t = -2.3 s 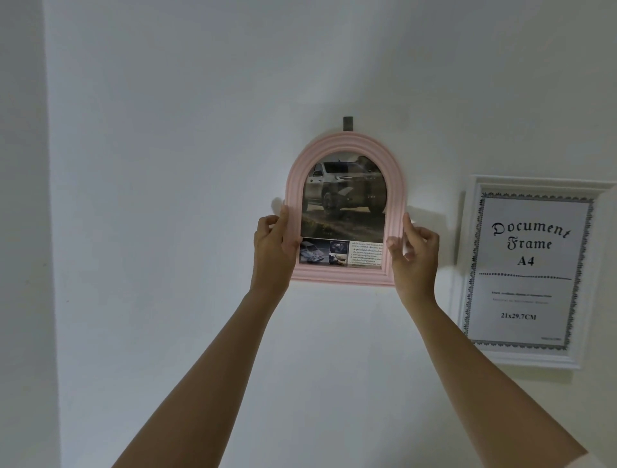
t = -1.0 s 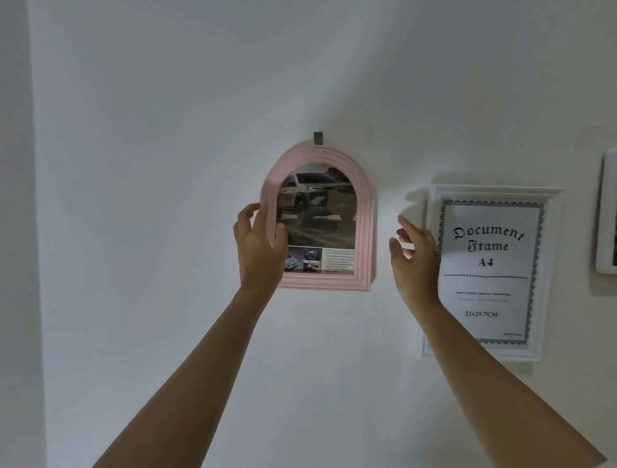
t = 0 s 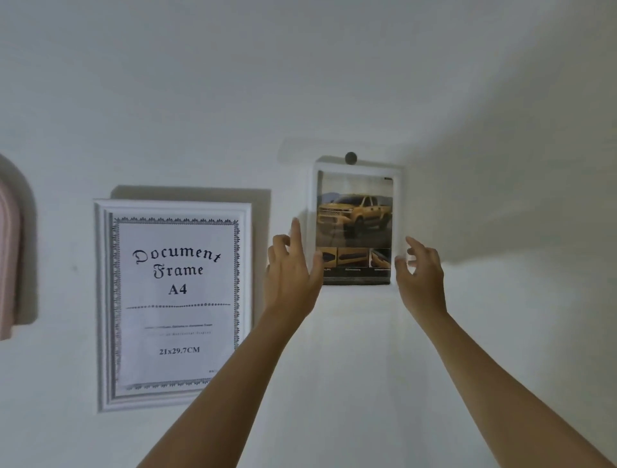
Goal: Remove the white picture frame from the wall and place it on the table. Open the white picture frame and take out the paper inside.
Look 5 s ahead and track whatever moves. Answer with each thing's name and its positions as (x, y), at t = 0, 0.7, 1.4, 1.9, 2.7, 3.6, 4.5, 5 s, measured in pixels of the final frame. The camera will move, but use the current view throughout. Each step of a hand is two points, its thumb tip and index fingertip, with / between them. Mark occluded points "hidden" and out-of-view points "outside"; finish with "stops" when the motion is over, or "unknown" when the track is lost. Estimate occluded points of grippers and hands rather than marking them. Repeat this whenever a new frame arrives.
white rounded picture frame: (355, 228) (357, 227) outside outside outside outside outside outside
yellow truck picture with SAFETY page on reverse: (355, 228) (359, 228) outside hidden hidden hidden hidden hidden
left hand: (319, 248)/(294, 214) (316, 262)/(306, 229) outside outside outside outside outside outside
right hand: (400, 255)/(405, 235) (407, 260)/(410, 241) outside outside outside outside outside outside

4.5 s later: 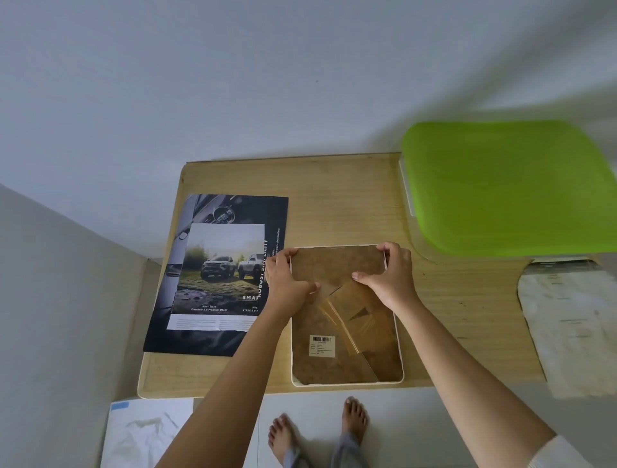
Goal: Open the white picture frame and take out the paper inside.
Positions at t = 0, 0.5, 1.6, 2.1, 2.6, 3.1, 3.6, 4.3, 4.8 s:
white rounded picture frame: (344, 315) (345, 316) (338, 316) (337, 320) (331, 326) stops
brown backing board: (344, 315) (344, 317) (338, 312) (375, 321) (400, 345) (454, 350) stops
left hand: (320, 283)/(298, 250) (321, 285)/(299, 252) (358, 384)/(278, 312) (339, 394)/(284, 322) (336, 397)/(285, 325) (332, 402)/(281, 332) stops
right hand: (353, 274)/(373, 248) (351, 276)/(375, 249) (367, 299)/(381, 262) (410, 316)/(421, 284) (421, 337)/(432, 310) (405, 344)/(420, 308) (342, 330)/(369, 296) (321, 341)/(350, 304) (323, 342)/(345, 307)

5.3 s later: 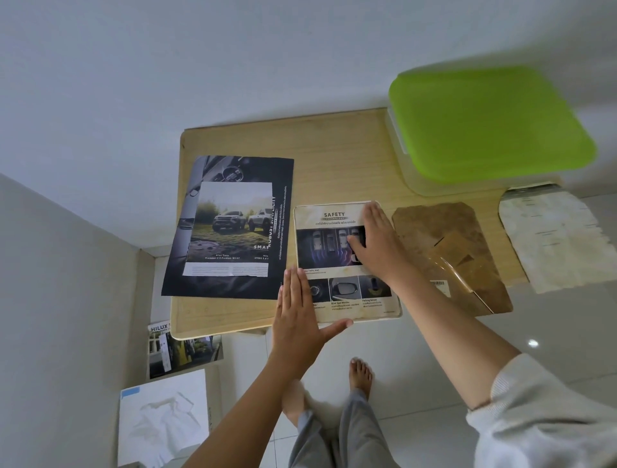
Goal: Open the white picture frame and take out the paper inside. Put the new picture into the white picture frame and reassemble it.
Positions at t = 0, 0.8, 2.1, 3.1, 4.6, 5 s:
yellow truck picture with SAFETY page on reverse: (344, 261) (345, 260) (402, 223) (556, 245) hidden hidden
left hand: (351, 317)/(298, 268) (351, 316)/(298, 269) (371, 243)/(351, 207) (557, 254)/(538, 221) (216, 260)/(192, 229) (228, 269)/(201, 241)
right hand: (349, 234)/(368, 201) (364, 236)/(372, 211) (443, 240)/(459, 198) (615, 242)/(613, 222) (264, 201)/(270, 182) (254, 200)/(264, 179)

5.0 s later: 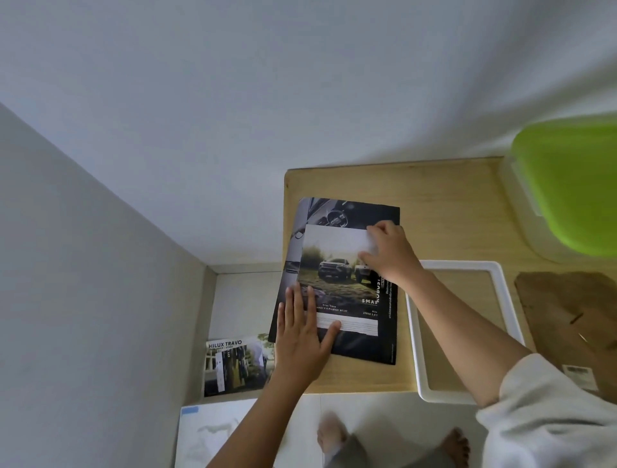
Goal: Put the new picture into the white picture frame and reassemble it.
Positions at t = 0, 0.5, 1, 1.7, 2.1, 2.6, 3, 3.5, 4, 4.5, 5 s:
picture of two trucks in a field: (338, 278) (340, 279) (345, 273) (400, 269) (453, 297) (460, 329) (451, 331) (447, 326) (443, 325) (426, 318) (426, 318)
left hand: (335, 321)/(307, 286) (335, 320)/(306, 289) (351, 304)/(315, 266) (394, 282)/(377, 239) (438, 303)/(427, 265) (435, 337)/(427, 316) (447, 351)/(415, 311) (442, 344)/(413, 304) (441, 343)/(414, 306) (601, 363)/(560, 326) (595, 352)/(539, 320)
right hand: (362, 249)/(370, 226) (375, 243)/(375, 229) (382, 263)/(389, 234) (414, 271)/(419, 246) (481, 306)/(485, 273) (510, 336)/(512, 299) (495, 347)/(510, 310) (487, 345)/(505, 308) (490, 344)/(502, 304) outside outside

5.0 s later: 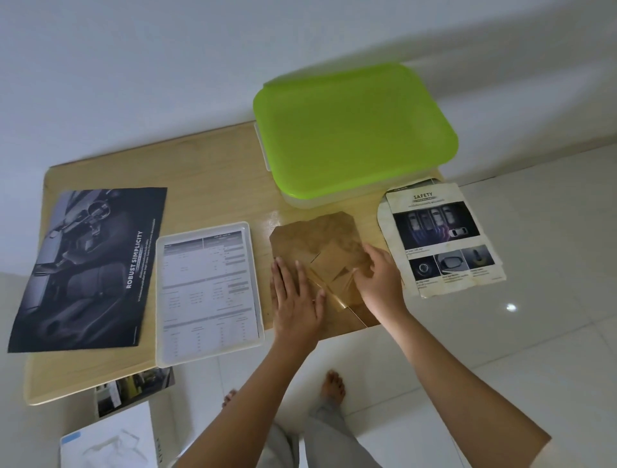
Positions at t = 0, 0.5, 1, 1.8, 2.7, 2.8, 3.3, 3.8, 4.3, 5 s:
brown backing board: (325, 276) (336, 279) (234, 293) (213, 292) (212, 289) (213, 289) (210, 289) (211, 287) (210, 288) (206, 289)
left hand: (319, 282)/(293, 265) (327, 290)/(300, 259) (217, 305)/(193, 269) (191, 307)/(160, 276) (190, 300)/(160, 271) (189, 300)/(160, 271) (187, 338)/(156, 282) (188, 341)/(157, 281) (191, 340)/(155, 281) (191, 336)/(152, 282)
right hand: (354, 268)/(363, 241) (367, 269)/(372, 237) (266, 281)/(273, 249) (237, 281)/(251, 251) (235, 274)/(245, 244) (232, 270)/(242, 240) (224, 313)/(239, 264) (235, 329)/(238, 269) (227, 319)/(237, 265) (213, 299)/(227, 260)

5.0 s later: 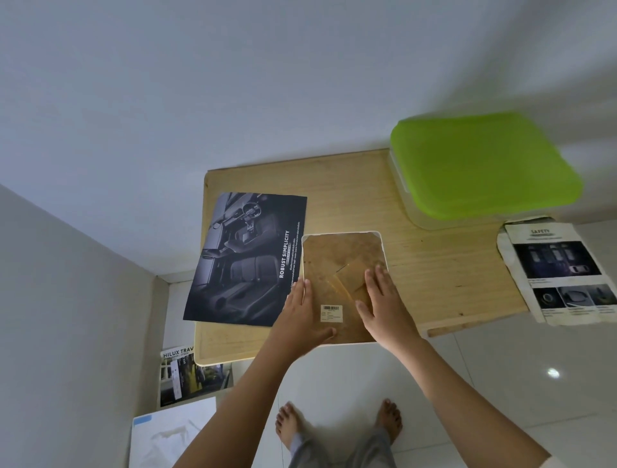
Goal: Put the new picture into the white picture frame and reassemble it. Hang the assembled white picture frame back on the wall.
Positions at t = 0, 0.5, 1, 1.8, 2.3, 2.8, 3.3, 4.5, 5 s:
white rounded picture frame: (346, 288) (352, 291) (350, 287) (331, 204) (286, 206) (367, 162) outside hidden hidden
picture of two trucks in a field: hidden hidden hidden (338, 198) (282, 205) (371, 157) outside hidden hidden
left hand: (340, 326)/(305, 274) (340, 332)/(308, 276) (341, 332)/(307, 279) (333, 183)/(284, 145) (227, 167)/(198, 142) (304, 103)/(299, 73) outside unknown
right hand: (358, 296)/(370, 265) (374, 313)/(391, 279) (379, 295)/(389, 266) (343, 248)/(340, 210) (341, 210)/(347, 186) (422, 141)/(437, 105) outside unknown

